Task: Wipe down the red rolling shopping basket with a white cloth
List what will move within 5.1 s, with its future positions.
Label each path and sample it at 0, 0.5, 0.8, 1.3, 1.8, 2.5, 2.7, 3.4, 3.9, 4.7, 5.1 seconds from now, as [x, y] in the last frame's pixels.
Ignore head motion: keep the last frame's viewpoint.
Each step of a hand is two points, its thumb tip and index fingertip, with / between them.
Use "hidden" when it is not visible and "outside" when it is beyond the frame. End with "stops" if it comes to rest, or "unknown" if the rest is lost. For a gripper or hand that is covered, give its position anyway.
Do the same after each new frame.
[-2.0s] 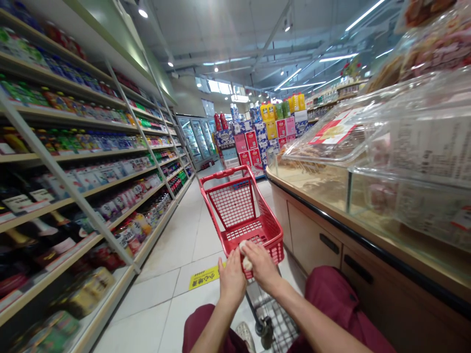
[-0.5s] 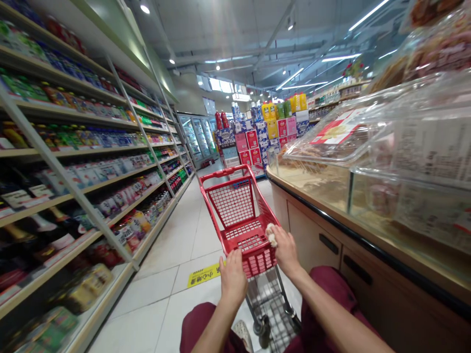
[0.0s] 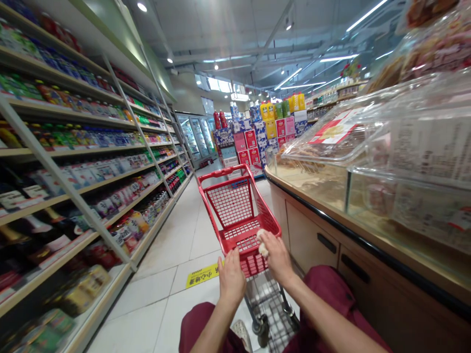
red shopping cart: [240, 224] [240, 223] [240, 223] [239, 224] [239, 223] [240, 223] [239, 223] [239, 215] [238, 209] stops
white cloth: [262, 243] [253, 252] [262, 244] [254, 250] [255, 249] [254, 234] [246, 252] [253, 242] [242, 239] [259, 231] [249, 235]
right hand: [271, 249]/[260, 234] [264, 256]/[251, 242] [271, 250]/[260, 235] [267, 256]/[254, 241] [265, 253]/[253, 240] [263, 244]/[252, 230] [257, 260]/[244, 244] [259, 251]/[252, 226] [260, 236]/[253, 225] [264, 231]/[261, 218] [258, 233]/[256, 221]

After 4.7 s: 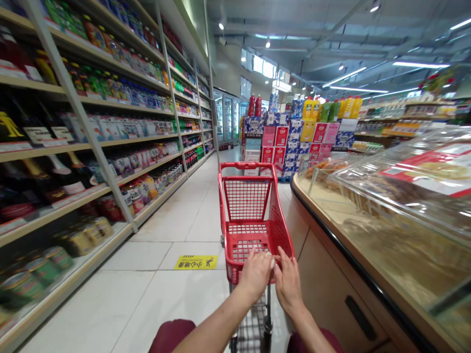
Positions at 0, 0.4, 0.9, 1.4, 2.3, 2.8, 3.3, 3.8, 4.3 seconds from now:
red shopping cart: [252, 224] [248, 222] [247, 221] [246, 218] [243, 220] [227, 226] [223, 232] stops
white cloth: [272, 263] [258, 262] [266, 255] [246, 256] [262, 252] [228, 234] [203, 227] [212, 233] [212, 232]
left hand: [267, 265]/[271, 259] [256, 265]/[261, 258] [261, 259]/[265, 253] [246, 255]/[251, 249] [257, 251]/[262, 246] [229, 236]/[236, 231] [199, 227]/[207, 221] [203, 228]/[211, 225] [208, 229]/[216, 223]
right hand: [278, 264]/[278, 247] [270, 265]/[271, 247] [268, 258]/[268, 242] [265, 257]/[262, 249] [283, 244]/[280, 240] [279, 244]/[274, 248] [266, 239]/[264, 247] [268, 240]/[266, 248] [270, 240]/[267, 248]

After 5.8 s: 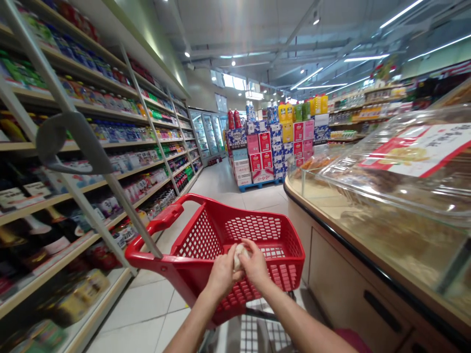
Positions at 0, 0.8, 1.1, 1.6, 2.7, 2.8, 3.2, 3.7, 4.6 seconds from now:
white cloth: [238, 256] [271, 249] [295, 236] [299, 243] [306, 239] [281, 244] [273, 244] [296, 239] [237, 252]
left hand: [237, 268]/[236, 246] [235, 259]/[234, 261] [238, 259]/[237, 262] [242, 258]/[242, 261] [243, 254]/[244, 258] [244, 255]/[246, 256] [239, 264]/[243, 251] [243, 269]/[245, 250] [185, 269]/[171, 250]
right hand: [243, 254]/[242, 239] [278, 257]/[266, 249] [302, 247]/[292, 236] [301, 251]/[291, 243] [304, 252]/[295, 238] [295, 254]/[283, 240] [290, 254]/[276, 241] [296, 254]/[285, 239] [247, 260]/[235, 249]

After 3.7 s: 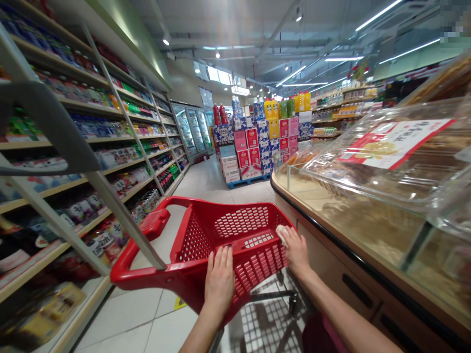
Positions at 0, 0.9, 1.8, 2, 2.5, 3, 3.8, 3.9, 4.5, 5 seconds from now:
white cloth: [281, 233] [224, 252] [143, 259] [108, 209] [134, 235] [162, 262] [206, 267] [212, 255] [240, 248] [262, 250]
left hand: [230, 268]/[232, 249] [167, 276]/[149, 258] [154, 292]/[158, 260] [151, 292]/[159, 259] [147, 295]/[155, 262] [149, 295]/[156, 262] [156, 287]/[157, 260] [173, 282]/[170, 258] [206, 271]/[210, 248] [215, 269]/[218, 248]
right hand: [281, 248]/[271, 235] [234, 259]/[221, 249] [154, 261]/[134, 263] [140, 231]/[114, 231] [155, 248]/[131, 247] [172, 263]/[154, 262] [216, 279]/[204, 273] [221, 272]/[210, 265] [248, 261]/[239, 253] [270, 255]/[260, 250]

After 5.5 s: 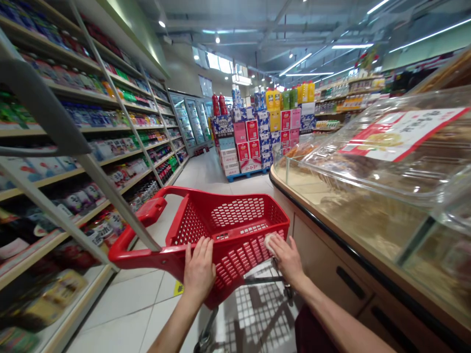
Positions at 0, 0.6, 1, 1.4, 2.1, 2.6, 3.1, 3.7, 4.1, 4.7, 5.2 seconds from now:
red shopping cart: [219, 243] [219, 244] [220, 245] [218, 242] [217, 243] [215, 250] [211, 250] [213, 252] [209, 250] [208, 252] [205, 254]
white cloth: [269, 242] [289, 245] [277, 244] [258, 243] [236, 249] [224, 263] [196, 260] [166, 285] [145, 268] [114, 214] [84, 171]
left hand: [208, 262]/[213, 241] [209, 262]/[212, 242] [209, 263]/[213, 242] [209, 265]/[213, 243] [210, 267]/[213, 245] [191, 270]/[195, 247] [140, 282]/[141, 255] [134, 289]/[145, 256] [122, 289]/[137, 256] [122, 292]/[143, 263] [121, 294]/[144, 263]
right hand: [278, 249]/[267, 241] [301, 246]/[287, 236] [286, 249]/[273, 239] [269, 251]/[257, 243] [246, 259]/[236, 253] [229, 264]/[219, 260] [207, 269]/[196, 265] [163, 288]/[159, 286] [146, 288]/[140, 284] [103, 241]/[87, 241] [71, 226]/[59, 201]

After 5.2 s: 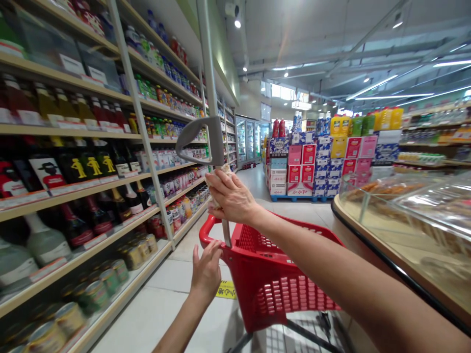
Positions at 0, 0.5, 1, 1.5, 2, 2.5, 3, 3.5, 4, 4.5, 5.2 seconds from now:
white cloth: [222, 173] [213, 166] [220, 223] [238, 249] [264, 260] [280, 260] [273, 267] [286, 270] [285, 239] [317, 264] [357, 272]
left hand: [210, 265]/[225, 248] [210, 265]/[225, 249] [212, 267]/[224, 254] [214, 266]/[224, 256] [252, 264]/[257, 250] [269, 258]/[262, 240] [273, 257]/[270, 259] [286, 266]/[281, 257] [266, 256]/[266, 247] [263, 262]/[266, 252] [268, 260]/[269, 254]
right hand: [210, 206]/[207, 188] [212, 195]/[205, 192] [224, 235]/[214, 229] [251, 259]/[242, 247] [265, 273]/[265, 250] [281, 250]/[277, 241] [278, 284]/[276, 257] [294, 268]/[290, 251] [287, 253]/[283, 234] [329, 278]/[313, 259] [359, 286]/[344, 264]

